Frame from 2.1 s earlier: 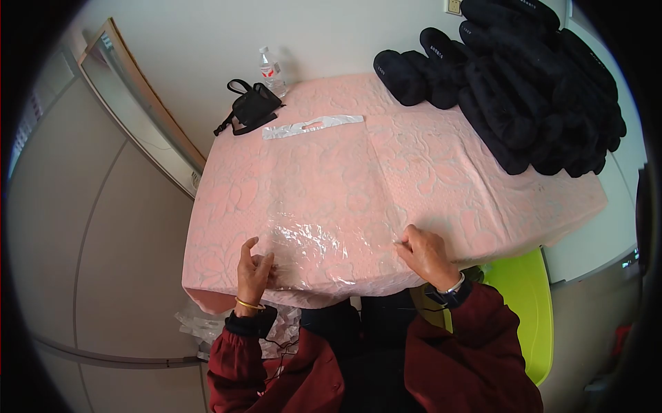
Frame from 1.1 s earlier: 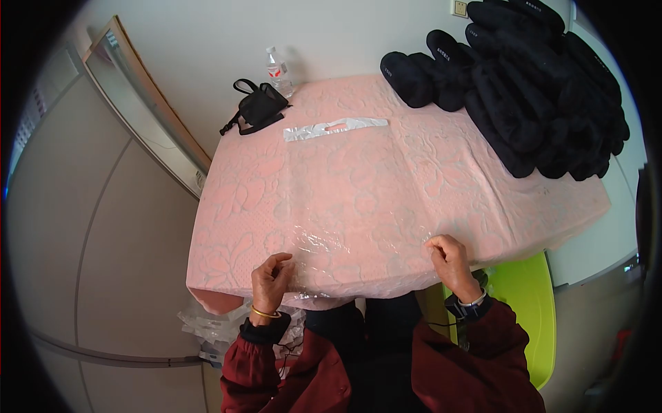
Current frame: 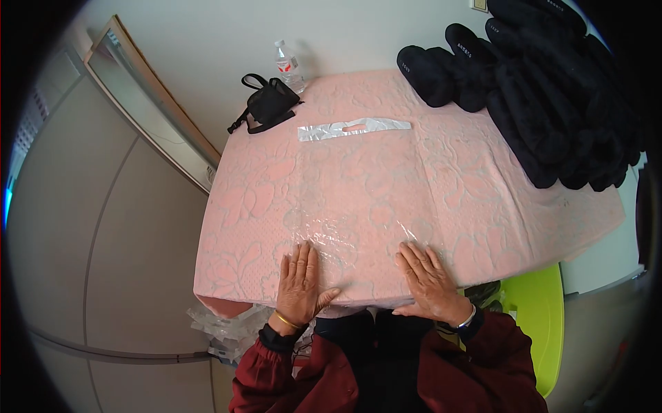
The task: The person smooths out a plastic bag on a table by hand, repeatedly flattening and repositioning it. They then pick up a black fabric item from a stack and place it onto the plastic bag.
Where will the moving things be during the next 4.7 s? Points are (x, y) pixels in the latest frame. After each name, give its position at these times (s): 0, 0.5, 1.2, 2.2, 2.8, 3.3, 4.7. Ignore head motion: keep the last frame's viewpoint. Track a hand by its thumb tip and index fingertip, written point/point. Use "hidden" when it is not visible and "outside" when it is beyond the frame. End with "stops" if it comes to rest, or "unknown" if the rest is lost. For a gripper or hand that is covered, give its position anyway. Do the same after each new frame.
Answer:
clear plastic bag with white handle strip: (360, 204) (359, 211) (368, 231) (367, 227) (373, 249) (372, 244) (374, 259)
left hand: (341, 291)/(313, 249) (339, 305)/(309, 264) (365, 320)/(354, 286) (339, 303)/(308, 261) (341, 321)/(311, 280) (396, 304)/(376, 255) (341, 282)/(312, 244)
right hand: (396, 312)/(400, 256) (403, 313)/(412, 260) (413, 316)/(422, 274) (413, 308)/(422, 257) (412, 302)/(421, 260) (403, 304)/(410, 257) (408, 300)/(422, 242)

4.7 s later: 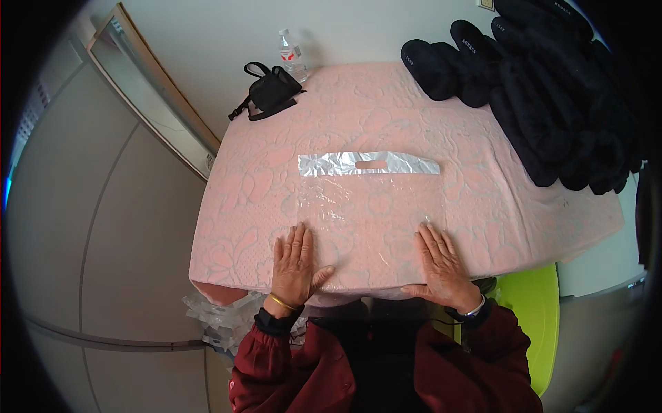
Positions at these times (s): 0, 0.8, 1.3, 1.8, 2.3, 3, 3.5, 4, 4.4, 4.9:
clear plastic bag with white handle strip: (370, 248) (357, 277) (360, 266) (367, 275) (365, 259) (360, 264) (365, 234) (364, 202) (375, 215) (376, 212)
left hand: (337, 270)/(309, 230) (403, 311)/(388, 260) (322, 279)/(294, 237) (341, 284)/(313, 229) (348, 259)/(329, 209) (303, 237)/(287, 218) (295, 239)/(281, 222) (295, 218)/(292, 215) (299, 253)/(289, 228) (297, 251)/(291, 232)
right hand: (404, 291)/(420, 232) (399, 291)/(407, 244) (414, 291)/(429, 239) (424, 284)/(433, 227) (410, 256)/(414, 210) (426, 216)/(427, 206) (436, 161)/(432, 164) (445, 182)/(447, 167) (428, 262)/(425, 236) (411, 306)/(407, 268)

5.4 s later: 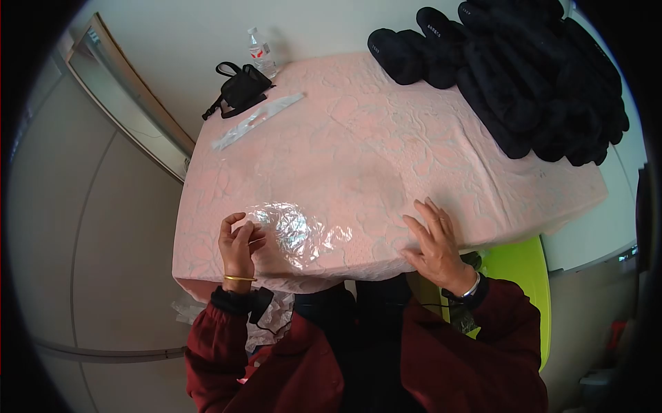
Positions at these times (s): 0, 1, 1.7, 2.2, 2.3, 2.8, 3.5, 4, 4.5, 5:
clear plastic bag with white handle strip: (310, 180) (317, 212) (328, 208) (335, 208) (335, 209) (332, 212) (325, 205) stops
left hand: (248, 222)/(244, 214) (330, 274)/(325, 249) (278, 252)/(268, 230) (285, 253)/(268, 229) (284, 253)/(268, 229) (284, 252)/(269, 228) (285, 253)/(268, 229) (284, 254)/(267, 229) (358, 278)/(337, 231) (271, 261)/(249, 228)
right hand: (406, 257)/(402, 218) (423, 233)/(423, 223) (446, 223)/(442, 217) (457, 219)/(449, 229) (461, 221)/(453, 231) (324, 273)/(325, 231) (395, 237)/(405, 197) (403, 250)/(417, 211) (369, 255)/(376, 211) (374, 253)/(383, 209)

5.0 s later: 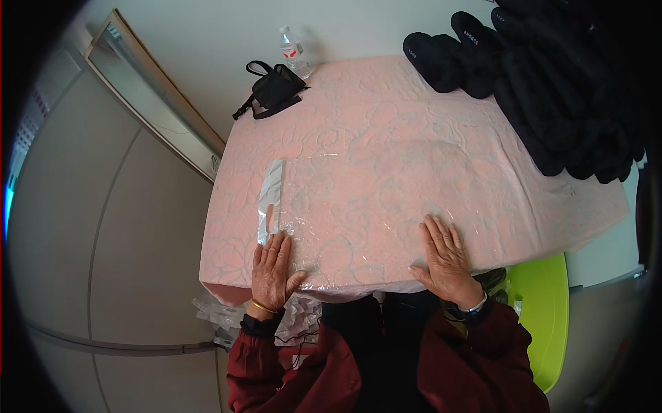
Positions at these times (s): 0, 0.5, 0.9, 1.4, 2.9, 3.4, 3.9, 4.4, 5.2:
clear plastic bag with white handle strip: (370, 215) (374, 240) (379, 242) (376, 246) (376, 259) (371, 258) (372, 247) (371, 248) (366, 249)
left hand: (309, 273)/(286, 237) (315, 297)/(292, 267) (409, 296)/(398, 252) (310, 274)/(281, 238) (305, 261)/(278, 229) (388, 260)/(375, 215) (287, 215)/(282, 191) (285, 216)/(282, 204) (255, 202)/(254, 191)
right hand: (413, 269)/(426, 225) (431, 303)/(444, 260) (415, 288)/(428, 240) unknown

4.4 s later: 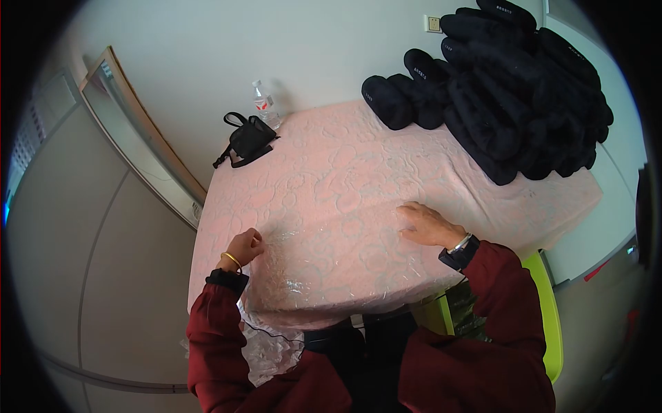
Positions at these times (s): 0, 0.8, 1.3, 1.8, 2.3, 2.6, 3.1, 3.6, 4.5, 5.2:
clear plastic bag with white handle strip: (339, 274) (329, 269) (324, 218) (352, 224) (352, 237) (349, 235) (350, 251) (354, 259) (348, 257) (283, 227)
left hand: (262, 252)/(259, 242) (235, 235)/(235, 226) (192, 258)/(186, 265) (283, 306)/(279, 303) (336, 281)/(325, 256) (306, 285)/(290, 259) (270, 299)/(252, 278) (357, 293)/(333, 258) (292, 304)/(267, 273) (269, 298)/(265, 283)
right hand: (404, 232)/(403, 212) (406, 217)/(406, 209) (477, 206)/(480, 205) (442, 265)/(440, 262) (341, 289)/(342, 255) (379, 278)/(384, 241) (421, 280)/(429, 245) (363, 294)/(367, 253) (418, 273)/(427, 234) (405, 297)/(403, 279)

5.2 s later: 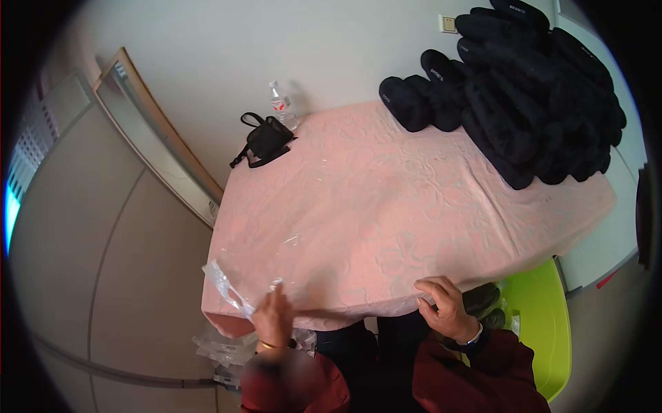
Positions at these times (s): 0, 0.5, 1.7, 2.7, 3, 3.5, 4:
clear plastic bag with white handle strip: (300, 229) (315, 236) (348, 228) (346, 227) (369, 235) (338, 255) (333, 255)
left hand: (283, 299)/(281, 284) (324, 320)/(300, 287) (298, 288)/(292, 277) (318, 311)/(278, 284) (377, 333)/(343, 301) (374, 323)/(353, 291) (404, 293)/(387, 263)
right hand: (419, 302)/(418, 284) (399, 310)/(402, 290) (398, 302)/(397, 266) (406, 310)/(405, 275) (391, 325)/(382, 301) (415, 303)/(402, 305) (403, 285)/(397, 258)

